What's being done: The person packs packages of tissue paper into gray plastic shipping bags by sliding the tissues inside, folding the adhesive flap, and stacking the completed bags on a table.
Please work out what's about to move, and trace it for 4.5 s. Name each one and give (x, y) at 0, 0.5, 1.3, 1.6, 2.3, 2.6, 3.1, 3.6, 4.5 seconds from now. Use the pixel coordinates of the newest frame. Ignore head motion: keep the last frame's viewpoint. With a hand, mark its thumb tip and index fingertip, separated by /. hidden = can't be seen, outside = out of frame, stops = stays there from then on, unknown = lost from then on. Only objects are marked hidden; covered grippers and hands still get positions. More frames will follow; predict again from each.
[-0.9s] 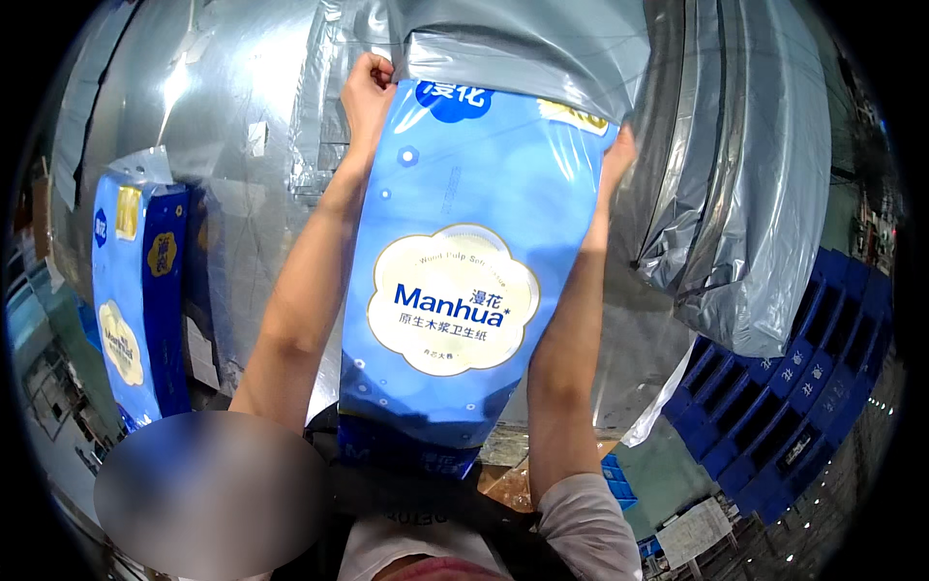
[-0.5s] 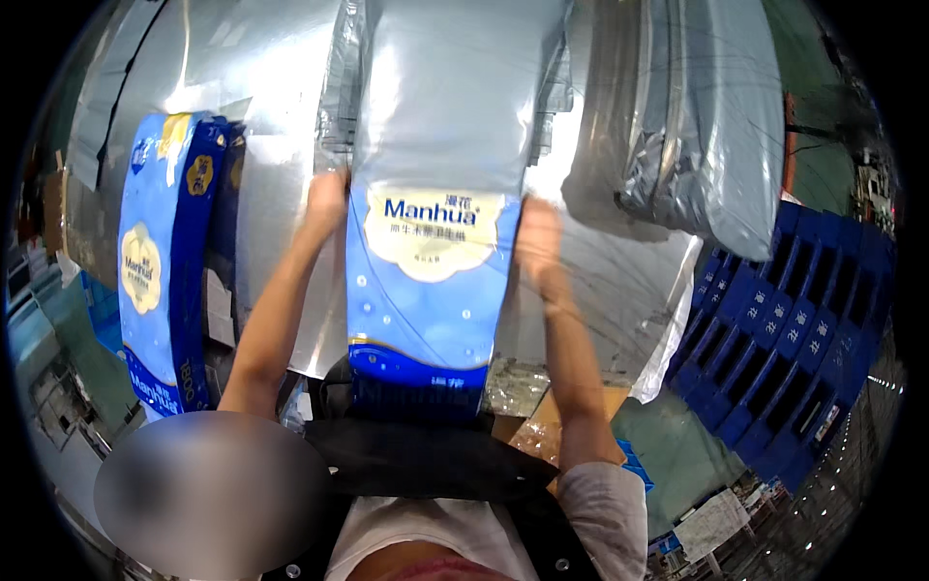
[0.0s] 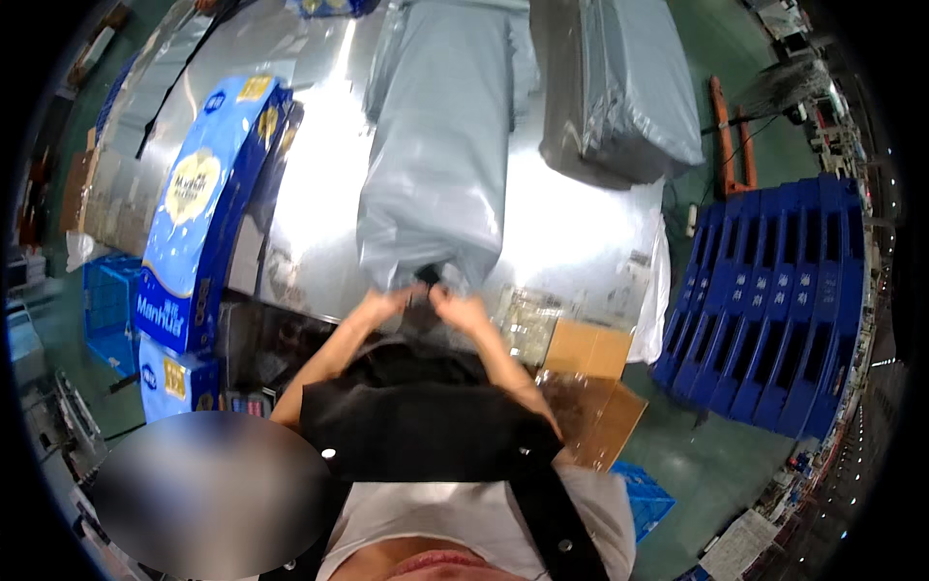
gray plastic shipping bag: (438, 153) (433, 205) (422, 241) (408, 248) (412, 238) (412, 216) (437, 182) (684, 122) (677, 53)
blue Manhua tissue pack: (206, 196) (206, 196) (206, 196) (206, 196) (206, 196) (206, 196) (206, 196) (206, 196) (221, 153)
left hand: (418, 293)/(411, 291) (350, 308)/(346, 323) (344, 297)/(342, 299) (328, 307)/(324, 315) (324, 286)/(333, 277) (349, 232)/(354, 217) (396, 136)/(407, 141) (661, 53)/(652, 61) (189, 155)/(182, 155)
right hand: (437, 297)/(443, 287) (431, 309)/(444, 315) (403, 329)/(402, 323) (526, 423)/(531, 408) (500, 298)/(493, 294) (476, 241)/(474, 235) (526, 183)/(538, 163) (749, 138)/(733, 123) (567, 252)/(571, 250)

